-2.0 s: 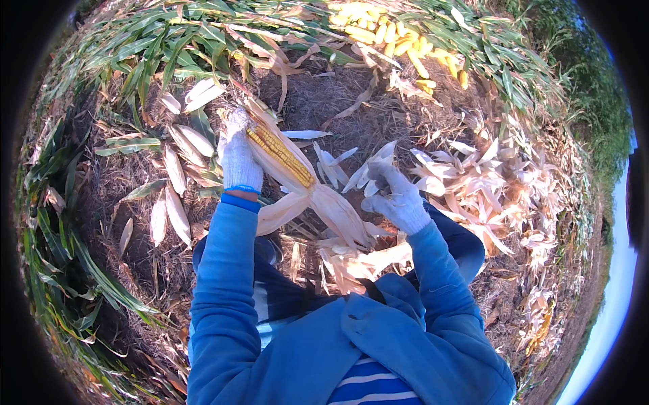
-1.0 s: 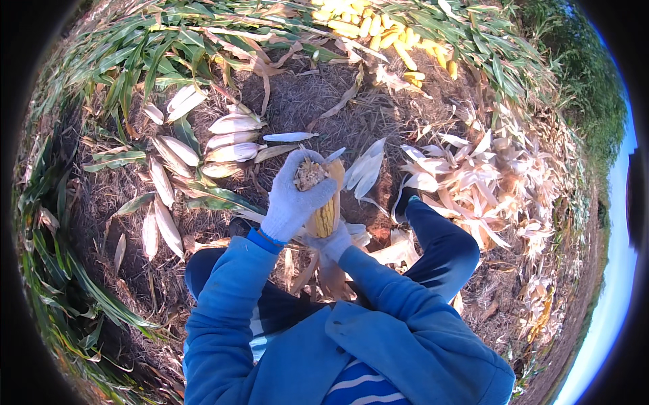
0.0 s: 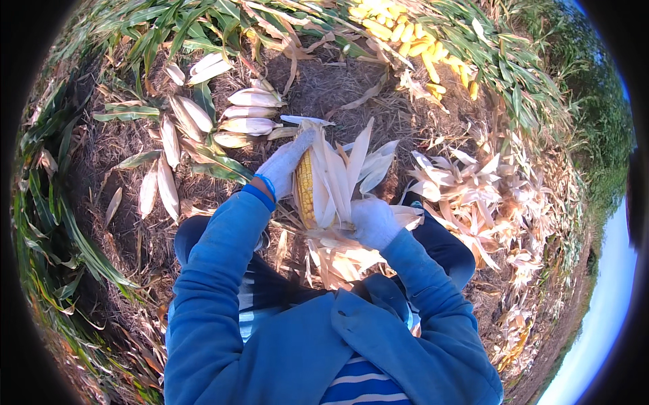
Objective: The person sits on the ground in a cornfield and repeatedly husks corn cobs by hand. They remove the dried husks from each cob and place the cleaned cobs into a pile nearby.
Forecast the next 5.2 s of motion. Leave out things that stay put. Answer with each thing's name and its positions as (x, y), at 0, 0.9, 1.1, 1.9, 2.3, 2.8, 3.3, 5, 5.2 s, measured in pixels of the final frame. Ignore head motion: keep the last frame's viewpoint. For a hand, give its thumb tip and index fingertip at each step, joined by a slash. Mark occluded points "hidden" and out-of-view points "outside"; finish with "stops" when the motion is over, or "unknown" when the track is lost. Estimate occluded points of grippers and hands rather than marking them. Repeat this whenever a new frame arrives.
large yellow corn cob: (314, 180) (304, 166) (307, 163) (318, 156) (318, 157) (257, 121) (310, 145) (258, 121) (283, 142)
bunch of dried outer husks: (355, 192) (446, 86) (492, 145) hidden hidden hidden hidden hidden hidden
thin inner husks with silk: hidden (313, 169) (318, 166) (338, 143) (352, 151) (325, 195) hidden (327, 199) (332, 209)
left hand: (305, 128)/(319, 136) (288, 112)/(306, 113) (289, 112)/(302, 110) (337, 150)/(306, 123) (329, 145)/(314, 126) (222, 94)/(235, 91) (300, 114)/(308, 106) (216, 94)/(241, 89) (243, 105)/(269, 105)
right hand: (341, 230)/(345, 213) (471, 125)/(485, 108) (485, 167)/(508, 149) (332, 126)/(327, 114) (371, 122)/(357, 120) (334, 213)/(333, 206) (310, 151)/(319, 116) (333, 223)/(331, 208) (315, 196)/(326, 154)

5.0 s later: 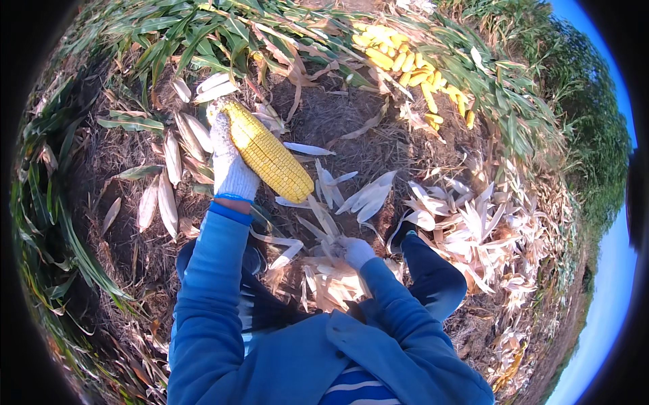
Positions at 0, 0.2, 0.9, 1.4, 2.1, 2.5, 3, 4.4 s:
large yellow corn cob: (267, 152) (290, 174) (355, 195) hidden hidden hidden hidden hidden
corn ear with brown silk: (147, 205) (147, 205) (147, 205) (147, 205) (147, 205) (147, 205) (168, 205) (348, 266)
corn ear in pale husk: (167, 205) (167, 205) (167, 205) (167, 205) (167, 199) (232, 189) (291, 188) (291, 188)
left hand: (228, 121)/(251, 118) (254, 135)/(278, 136) (265, 131)/(275, 129) (314, 184)/(319, 170) (176, 210)/(157, 214) (202, 198)/(194, 188) (175, 215)/(163, 208) (343, 275)/(340, 244)
right hand: (332, 251)/(329, 237) (317, 226)/(328, 186) (354, 190)/(350, 196) (333, 172)/(336, 162) (340, 243)/(343, 238) (345, 236)/(346, 231) (341, 260)/(346, 253) (359, 252)/(359, 240)

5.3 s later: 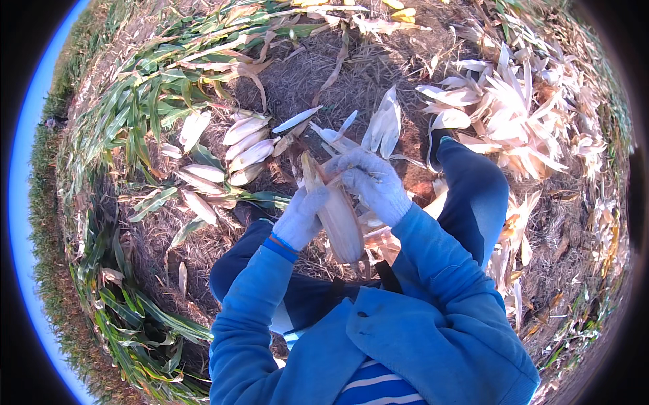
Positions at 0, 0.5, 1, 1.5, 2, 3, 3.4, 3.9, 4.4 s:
corn ear with brown silk: (335, 213) (248, 180) (314, 177) (322, 164) (330, 177) (334, 176) (335, 177) (343, 178) (342, 180)
left hand: (321, 188)/(331, 179) (193, 158)/(216, 147) (282, 155)/(300, 146) (305, 168)/(305, 146) (308, 163)/(313, 155) (323, 175)/(320, 157) (319, 174)/(317, 154) (321, 177)/(324, 163) (323, 169)/(326, 172)
right hand: (344, 179)/(340, 172) (349, 254)/(345, 254) (321, 216)/(330, 170) (331, 206)/(343, 170) (336, 203)/(337, 166) (340, 193)/(338, 170) (337, 191)/(342, 161) (345, 182)/(345, 158) (344, 187)/(342, 159)

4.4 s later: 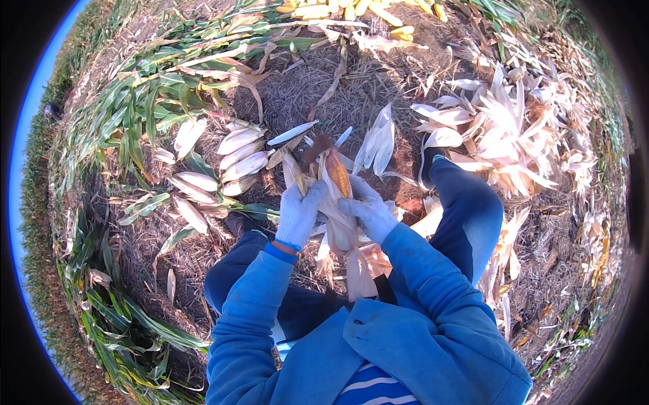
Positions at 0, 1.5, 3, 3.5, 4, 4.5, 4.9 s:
corn ear with brown silk: (338, 196) (354, 156) (306, 191) (316, 188) (316, 171) (269, 188) (288, 191)
bunch of pale corn husks: hidden hidden hidden hidden hidden (330, 211) (352, 224)
left hand: (320, 185)/(322, 188) (336, 213)/(320, 197) (322, 190)/(312, 172) (337, 195)/(327, 170) (319, 173)/(299, 153) (222, 158)/(237, 151) (242, 162)/(256, 156)
right hand: (340, 204)/(338, 176) (368, 130)/(369, 115) (332, 221)/(328, 211) (323, 147)/(318, 145) (338, 136)/(325, 142) (331, 230)/(334, 232) (362, 181)/(370, 160)

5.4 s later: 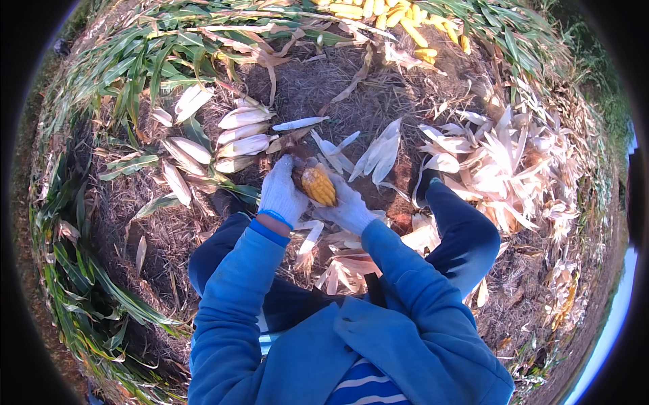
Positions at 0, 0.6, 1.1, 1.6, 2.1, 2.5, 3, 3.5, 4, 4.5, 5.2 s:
corn ear with brown silk: (318, 185) (325, 183) (391, 161) (357, 139) (328, 143) (314, 154) (315, 151) (306, 163) (293, 162) (330, 170) hidden
bunch of pale corn husks: hidden hidden (341, 202) (339, 218) (340, 214) (336, 212) (335, 233) (343, 232) (354, 237) stops
left hand: (289, 161)/(300, 160) (273, 150)/(283, 160) (301, 170)/(310, 180) (342, 207)/(335, 197) (325, 155)/(318, 150) (333, 163)/(316, 148) (335, 162)/(326, 147) (326, 157)/(312, 147) (286, 135)/(294, 137) (320, 157)/(319, 148) (306, 170)/(310, 167)
right hand: (316, 212)/(322, 176) (317, 190)/(334, 161) (422, 139)/(404, 136) (335, 181)/(330, 180) (327, 199)/(328, 202) (317, 225)/(310, 209) (313, 219)/(309, 193) (316, 217)/(321, 193) (327, 273)/(325, 261) (323, 199)/(332, 170) (392, 18)/(386, 24)

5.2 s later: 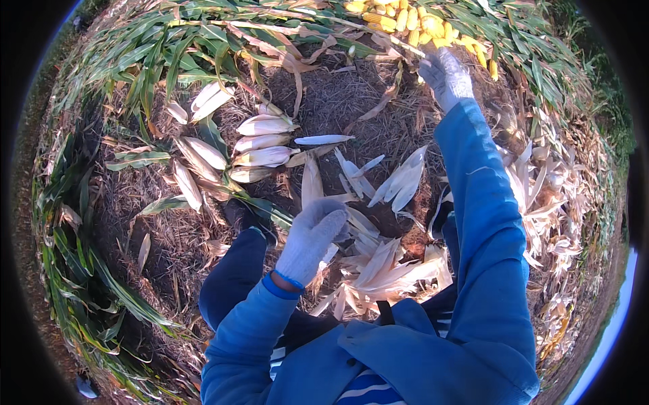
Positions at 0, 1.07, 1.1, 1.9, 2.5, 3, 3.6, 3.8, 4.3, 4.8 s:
corn ear in pale husk: (311, 182) (331, 186) (332, 186) (356, 207) (342, 199) (294, 183) (333, 205) (337, 203) (324, 192) (300, 183)
left hand: (339, 213)/(342, 207) (321, 208)/(303, 193) (322, 205)/(304, 189) (354, 226)/(344, 202) (338, 209)/(343, 199) (238, 171)/(248, 158) (331, 208)/(327, 182) (328, 209)/(327, 181) (307, 174)/(306, 166) (249, 166)/(257, 154)
right hand: (442, 48)/(433, 52) (327, 222)/(344, 186) (331, 226)/(349, 186) (345, 180)/(341, 172) (368, 162)/(354, 169) (394, 235)/(390, 243) (331, 181)/(320, 170) (351, 169)/(336, 169) (376, 165)/(367, 197) (373, 238)/(388, 206)

